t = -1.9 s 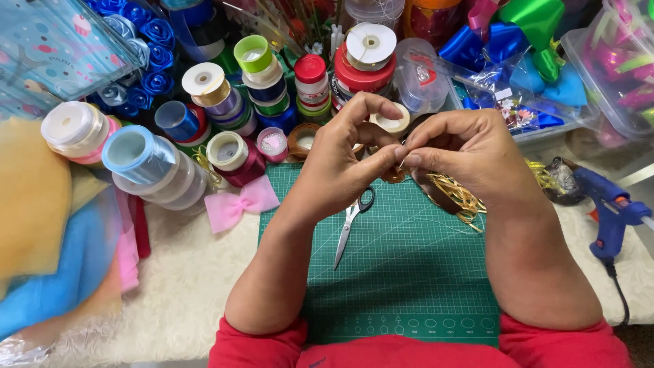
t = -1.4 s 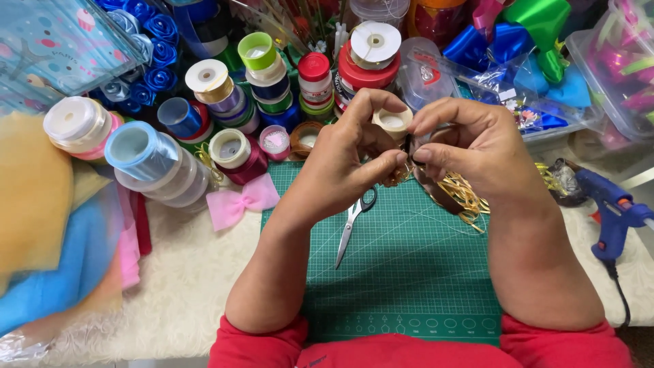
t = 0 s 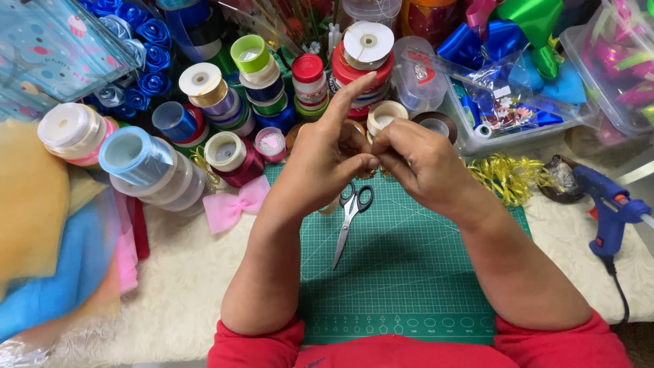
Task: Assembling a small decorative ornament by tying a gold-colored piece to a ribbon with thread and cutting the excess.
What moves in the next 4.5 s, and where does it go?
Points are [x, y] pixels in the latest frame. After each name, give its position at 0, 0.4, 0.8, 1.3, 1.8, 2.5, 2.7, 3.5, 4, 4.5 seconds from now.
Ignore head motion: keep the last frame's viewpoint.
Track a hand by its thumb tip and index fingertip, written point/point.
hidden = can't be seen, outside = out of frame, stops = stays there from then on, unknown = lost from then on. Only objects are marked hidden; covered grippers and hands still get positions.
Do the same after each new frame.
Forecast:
gathered gold ribbon flower: [366, 166] [383, 153] [389, 164] [390, 165] [378, 146] [395, 173] [401, 182] [399, 168] [401, 168] [397, 159]
white thread: hidden hidden [398, 144] [405, 146] [389, 132] [412, 135] [415, 137] [409, 138] [409, 138] [404, 136]
left hand: [374, 165]/[376, 78] [392, 152]/[372, 68] [406, 166]/[401, 116] [402, 137]/[405, 139] [361, 102]/[375, 118] [404, 139]/[404, 131] [417, 148]/[419, 150] [405, 135]/[401, 134] [407, 135]/[402, 135] [397, 125]/[392, 128]
right hand: [370, 153]/[379, 156] [392, 138]/[399, 141] [407, 145]/[410, 144] [406, 136]/[412, 144] [400, 126]/[392, 131] [424, 106]/[416, 109] [424, 106]/[414, 109] [416, 133]/[411, 129] [409, 140]/[407, 135] [411, 128]/[413, 134]

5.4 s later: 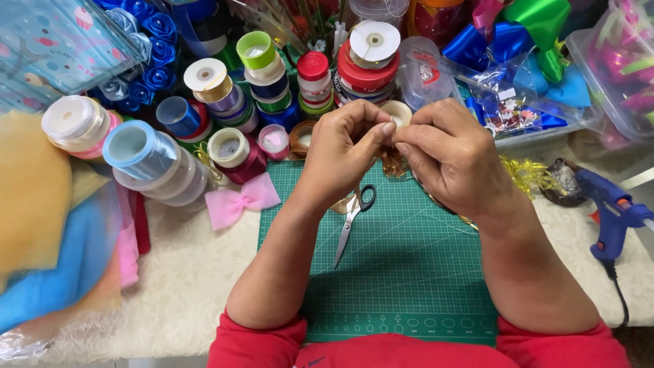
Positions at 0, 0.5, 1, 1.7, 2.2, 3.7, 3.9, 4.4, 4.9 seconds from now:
gathered gold ribbon flower: [391, 158] [391, 162] [399, 160] [403, 159] [418, 152] [395, 179] [395, 181] [401, 178] [389, 157]
white thread: hidden hidden hidden [412, 138] [435, 146] [408, 163] [411, 176] [420, 174] [407, 161]
left hand: [392, 126]/[391, 131] [395, 134]/[393, 138] [400, 146]/[397, 141] [409, 129]/[407, 114] [414, 137]/[404, 116] [403, 159]/[395, 164] [399, 155]/[391, 161] [409, 156]/[409, 158] [392, 118]/[390, 132]
right hand: [398, 140]/[396, 134] [389, 146]/[393, 141] [404, 151]/[391, 109] [400, 126]/[404, 132] [434, 140]/[436, 134] [411, 173]/[409, 164] [411, 171]/[410, 165] [414, 166]/[418, 159] [408, 160]/[409, 156]

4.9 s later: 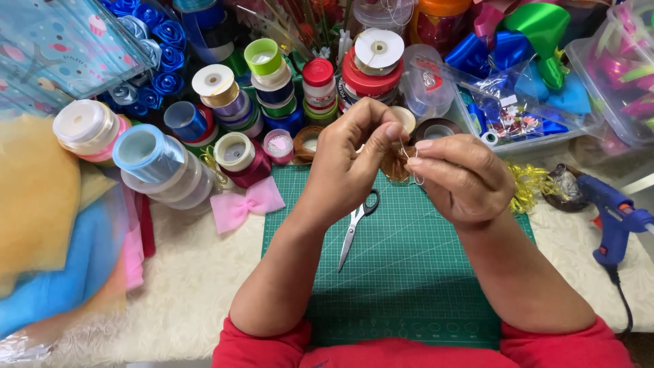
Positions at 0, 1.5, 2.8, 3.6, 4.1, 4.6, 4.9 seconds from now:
black-handled scissors: [355, 219] [355, 219] [340, 261] [420, 261] [415, 248] [413, 240] [414, 238]
gathered gold ribbon flower: [394, 162] [402, 163] [374, 173] [374, 177] [378, 177] [382, 179] [385, 181]
white thread: [412, 166] [415, 155] [395, 207] stops
left hand: [398, 124]/[396, 137] [394, 155]/[398, 144] [374, 170]/[379, 165] [376, 175]/[381, 166] [376, 174]/[379, 165] [384, 177]/[387, 169] [388, 181]/[391, 172]
right hand: [413, 165]/[414, 161] [423, 138]/[423, 143] [351, 250]/[339, 249] [436, 285]/[431, 277] [420, 292]/[408, 280] [417, 279]/[406, 273] [416, 276]/[406, 271]

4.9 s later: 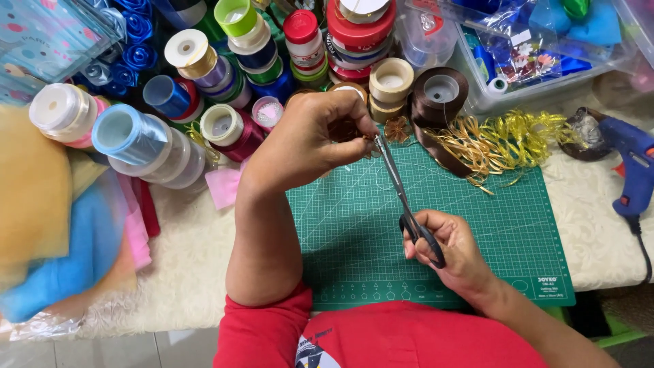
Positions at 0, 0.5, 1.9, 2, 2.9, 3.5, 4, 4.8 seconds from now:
black-handled scissors: [404, 203] [409, 199] [453, 115] [462, 103] [478, 91] [490, 112] [435, 54] [457, 13]
gathered gold ribbon flower: [368, 144] [368, 142] [384, 120] [381, 117] [411, 112] [314, 69] [391, 86] [378, 76]
sheer gold ribbon strip: hidden hidden hidden hidden hidden [295, 144] [309, 146] [336, 150]
white thread: [378, 171] [391, 179] stops
left hand: [371, 143]/[373, 133] [370, 142]/[374, 126] [386, 99]/[365, 97] [377, 92]/[360, 93] [404, 126]/[399, 79] [299, 83]/[306, 69] [378, 91]/[376, 83] [388, 102]/[365, 43]
right hand: [410, 241]/[402, 235] [409, 233]/[408, 232] [397, 141]/[415, 139] [410, 135]/[425, 130] [405, 108]/[423, 112] [446, 153]/[448, 150] [379, 111]/[402, 70] [396, 76]/[409, 76]

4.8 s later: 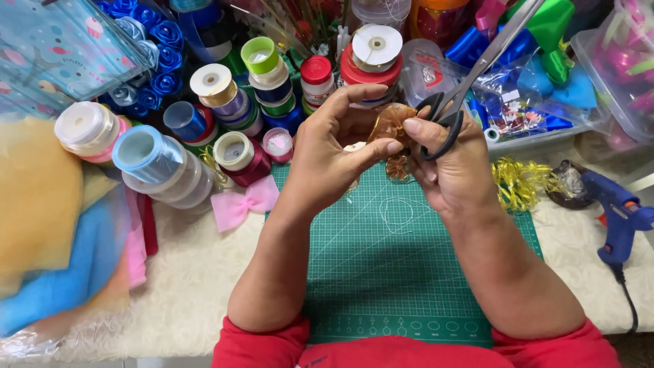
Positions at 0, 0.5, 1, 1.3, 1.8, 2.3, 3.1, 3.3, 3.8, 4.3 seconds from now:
black-handled scissors: [467, 82] [464, 79] [463, 85] [480, 91] [457, 88] [357, 152] stops
gathered gold ribbon flower: [393, 123] [389, 130] [391, 121] [396, 109] [380, 118] [304, 82] [320, 93] [327, 97] [331, 97] [333, 98]
sheer gold ribbon strip: [353, 184] [352, 183] [351, 182] [352, 173] [354, 159] [294, 168] [300, 171] stops
left hand: [403, 146]/[385, 95] [392, 135]/[378, 92] [383, 113]/[364, 81] [390, 127]/[365, 79] [373, 126]/[364, 84] [297, 94]/[270, 51] [309, 106]/[283, 59] [318, 108]/[298, 63] stops
right hand: [408, 123]/[419, 124] [396, 134]/[418, 126] [401, 128]/[417, 124] [412, 116]/[434, 117] [390, 125]/[414, 117] [384, 209]/[383, 185] [380, 197]/[381, 184] [371, 197]/[379, 186] [372, 189]/[383, 180] [371, 189]/[387, 179]

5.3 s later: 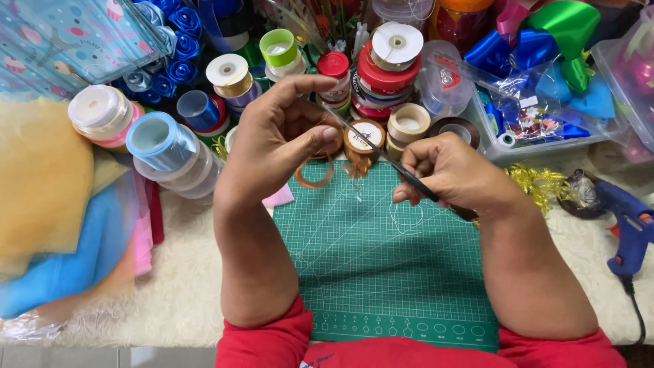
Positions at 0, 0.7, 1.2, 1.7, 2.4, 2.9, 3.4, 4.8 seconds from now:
black-handled scissors: [385, 156] [394, 270] stops
gathered gold ribbon flower: [357, 166] [380, 146] [393, 134] [404, 118] [399, 134] [415, 109] [427, 106] [417, 106]
sheer gold ribbon strip: [316, 176] [317, 203] stops
left hand: [335, 128]/[336, 87] [364, 205]/[357, 181] [385, 140]/[393, 115] [391, 117]/[391, 89] [390, 131]/[391, 93] [411, 116]/[390, 69] [418, 111]/[395, 72] [417, 111]/[374, 55]
right hand: [392, 198]/[415, 184] [422, 283]/[424, 276] [430, 111]/[411, 110] [424, 109]/[415, 126] [415, 151]/[407, 106] [417, 121]/[426, 119] [436, 115]/[438, 110] [427, 122]/[427, 116]

